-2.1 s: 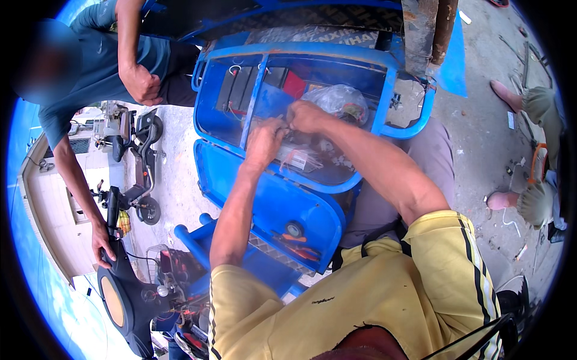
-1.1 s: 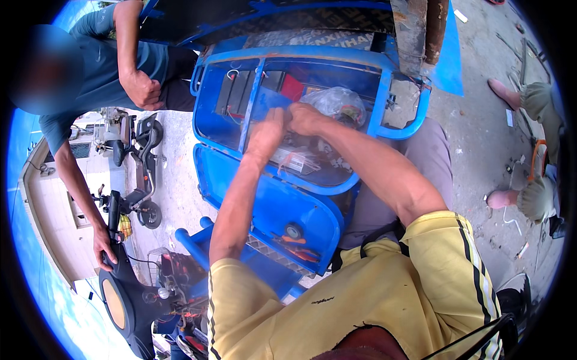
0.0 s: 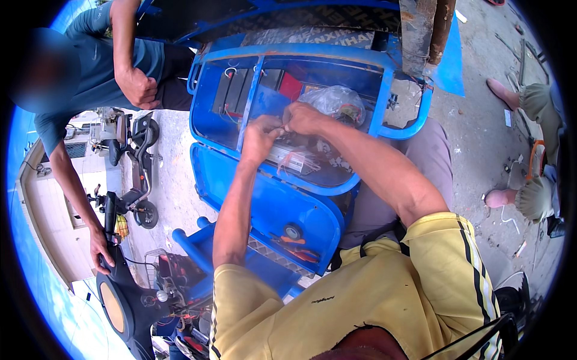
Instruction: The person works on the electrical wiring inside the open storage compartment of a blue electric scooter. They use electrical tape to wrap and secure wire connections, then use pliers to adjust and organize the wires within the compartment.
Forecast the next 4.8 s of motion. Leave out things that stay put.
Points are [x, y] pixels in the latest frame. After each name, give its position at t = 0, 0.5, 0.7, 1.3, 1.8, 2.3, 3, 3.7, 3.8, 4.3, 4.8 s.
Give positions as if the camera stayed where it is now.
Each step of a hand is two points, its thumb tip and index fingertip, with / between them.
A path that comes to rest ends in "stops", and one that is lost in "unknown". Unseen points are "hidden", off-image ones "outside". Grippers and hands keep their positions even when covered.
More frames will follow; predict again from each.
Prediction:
black electrical tape roll: [292, 232] [292, 232] [292, 232] [292, 232] [292, 232] [292, 232] [299, 221] [314, 154] [315, 149] stops
bundle of electrical wires: [285, 131] [286, 128] [287, 128] [286, 130] [287, 131] [288, 117] [295, 118] [283, 133] hidden hidden hidden
left hand: [280, 131]/[280, 124] [280, 125]/[280, 125] [279, 128]/[279, 126] [277, 124]/[278, 122] [282, 125]/[280, 124] [287, 117]/[284, 118] [285, 109]/[285, 111] [276, 120]/[274, 111] [278, 136]/[276, 125] [306, 173]/[300, 164] [306, 173]/[298, 172]
right hand: [286, 128]/[286, 124] [286, 124]/[286, 120] [287, 123]/[287, 119] [285, 128]/[289, 127] [289, 128]/[290, 124] [290, 116]/[285, 109] [308, 234]/[308, 232] [317, 175]/[318, 157] [319, 171]/[320, 153] [316, 170]/[322, 146] [316, 173]/[321, 151]

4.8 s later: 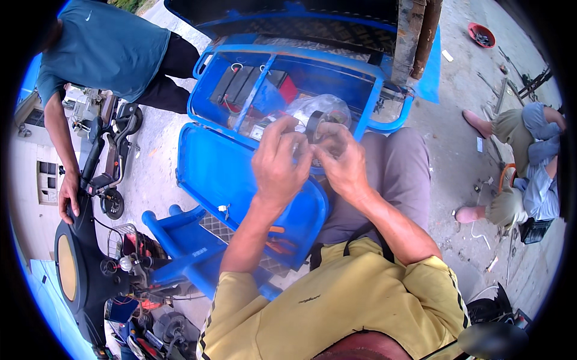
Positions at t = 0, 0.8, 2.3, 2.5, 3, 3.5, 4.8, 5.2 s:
black electrical tape roll: [315, 126] [308, 126] [292, 122] [289, 124] [286, 129] [284, 129] [280, 125] hidden
left hand: [306, 145]/[301, 138] [298, 141]/[292, 134] [272, 104]/[271, 108] [271, 107]/[269, 112] [272, 114]/[269, 118] [275, 120]/[271, 120] [270, 108]/[267, 114] [271, 105]/[267, 113]
right hand: [313, 148]/[320, 129] [307, 145]/[313, 129] [284, 120]/[291, 128] [282, 119]/[290, 128] [281, 125]/[288, 132] [280, 129]/[287, 133] [274, 127]/[283, 130] [290, 129]/[302, 135]

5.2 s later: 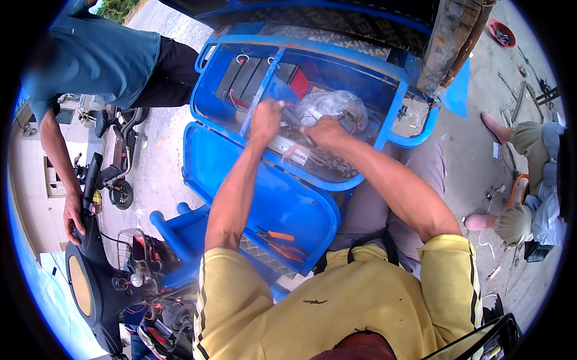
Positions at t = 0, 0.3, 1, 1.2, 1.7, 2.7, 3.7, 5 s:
bundle of electrical wires: [292, 120] [295, 119] [312, 128] [312, 127] [313, 124] [316, 131] [313, 130] [294, 124]
left hand: [280, 102]/[276, 110] [283, 104]/[279, 109] [308, 130]/[310, 121] [307, 126]/[307, 120] [309, 126]/[309, 120] [305, 127]/[310, 123] [307, 131]/[313, 117] [286, 114]/[284, 117]
right hand: [302, 131]/[314, 135] [310, 130]/[316, 139] [314, 126]/[323, 128] [313, 123]/[323, 125] [309, 117]/[310, 127] [301, 227]/[299, 221] [311, 132]/[322, 130] [291, 141]/[299, 144]

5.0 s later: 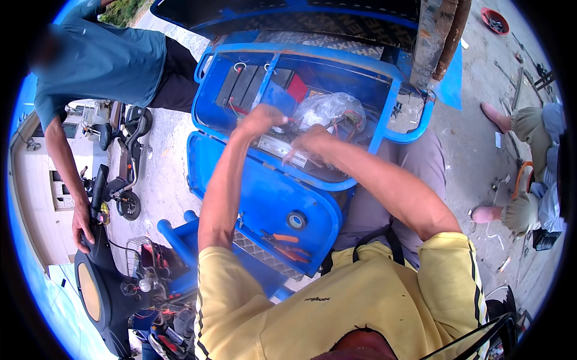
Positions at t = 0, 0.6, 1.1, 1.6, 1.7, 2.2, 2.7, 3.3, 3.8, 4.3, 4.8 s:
bundle of electrical wires: [293, 128] [287, 122] [287, 124] [284, 124] [285, 125] [283, 123] [286, 126] [284, 124] [289, 125] [284, 124] [282, 122]
left hand: [285, 118]/[283, 121] [280, 121]/[279, 120] [280, 120]/[276, 119] [284, 124]/[278, 126] [282, 123]/[281, 125] [276, 116]/[277, 115] [284, 134]/[284, 130] [279, 126]/[280, 119] [282, 123]/[278, 121] [282, 126]/[276, 127] [276, 118]/[277, 118]
right hand: [292, 144]/[300, 147] [290, 121]/[290, 116] [289, 121]/[292, 117] [292, 122]/[291, 119] [294, 123]/[291, 120] [292, 123]/[289, 119] [288, 120]/[290, 120] [286, 118]/[289, 118] [290, 122]/[293, 124] [288, 121]/[289, 119] [288, 121]/[288, 118]

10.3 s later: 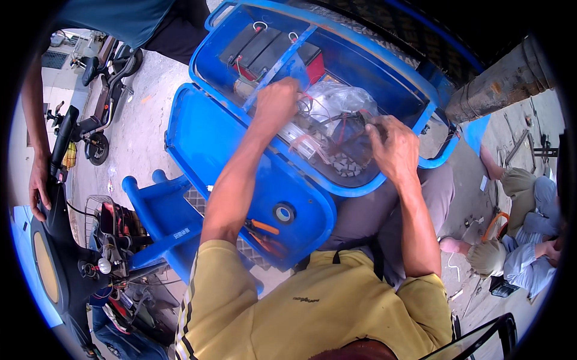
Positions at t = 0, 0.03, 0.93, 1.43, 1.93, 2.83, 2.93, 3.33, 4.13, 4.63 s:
bundle of electrical wires: [306, 106] [305, 107] [331, 115] [334, 116] [336, 116] [351, 130] [352, 131] [347, 130] [330, 121] [332, 113]
left hand: [297, 96]/[297, 91] [297, 97]/[298, 92] [336, 86]/[336, 80] [340, 84]/[333, 82] [336, 99]/[332, 98] [343, 127]/[363, 119] [343, 131]/[360, 125] [341, 129]/[347, 126] [318, 121]/[315, 118] [326, 96]/[327, 97]
right hand: [370, 128]/[376, 121] [370, 127]/[376, 122] [379, 137]/[385, 140] [324, 206]/[342, 196] [326, 209]/[337, 207] [338, 217]/[352, 215] [337, 218]/[354, 217] [331, 223]/[348, 221] [328, 226]/[347, 220] [329, 227]/[349, 222]

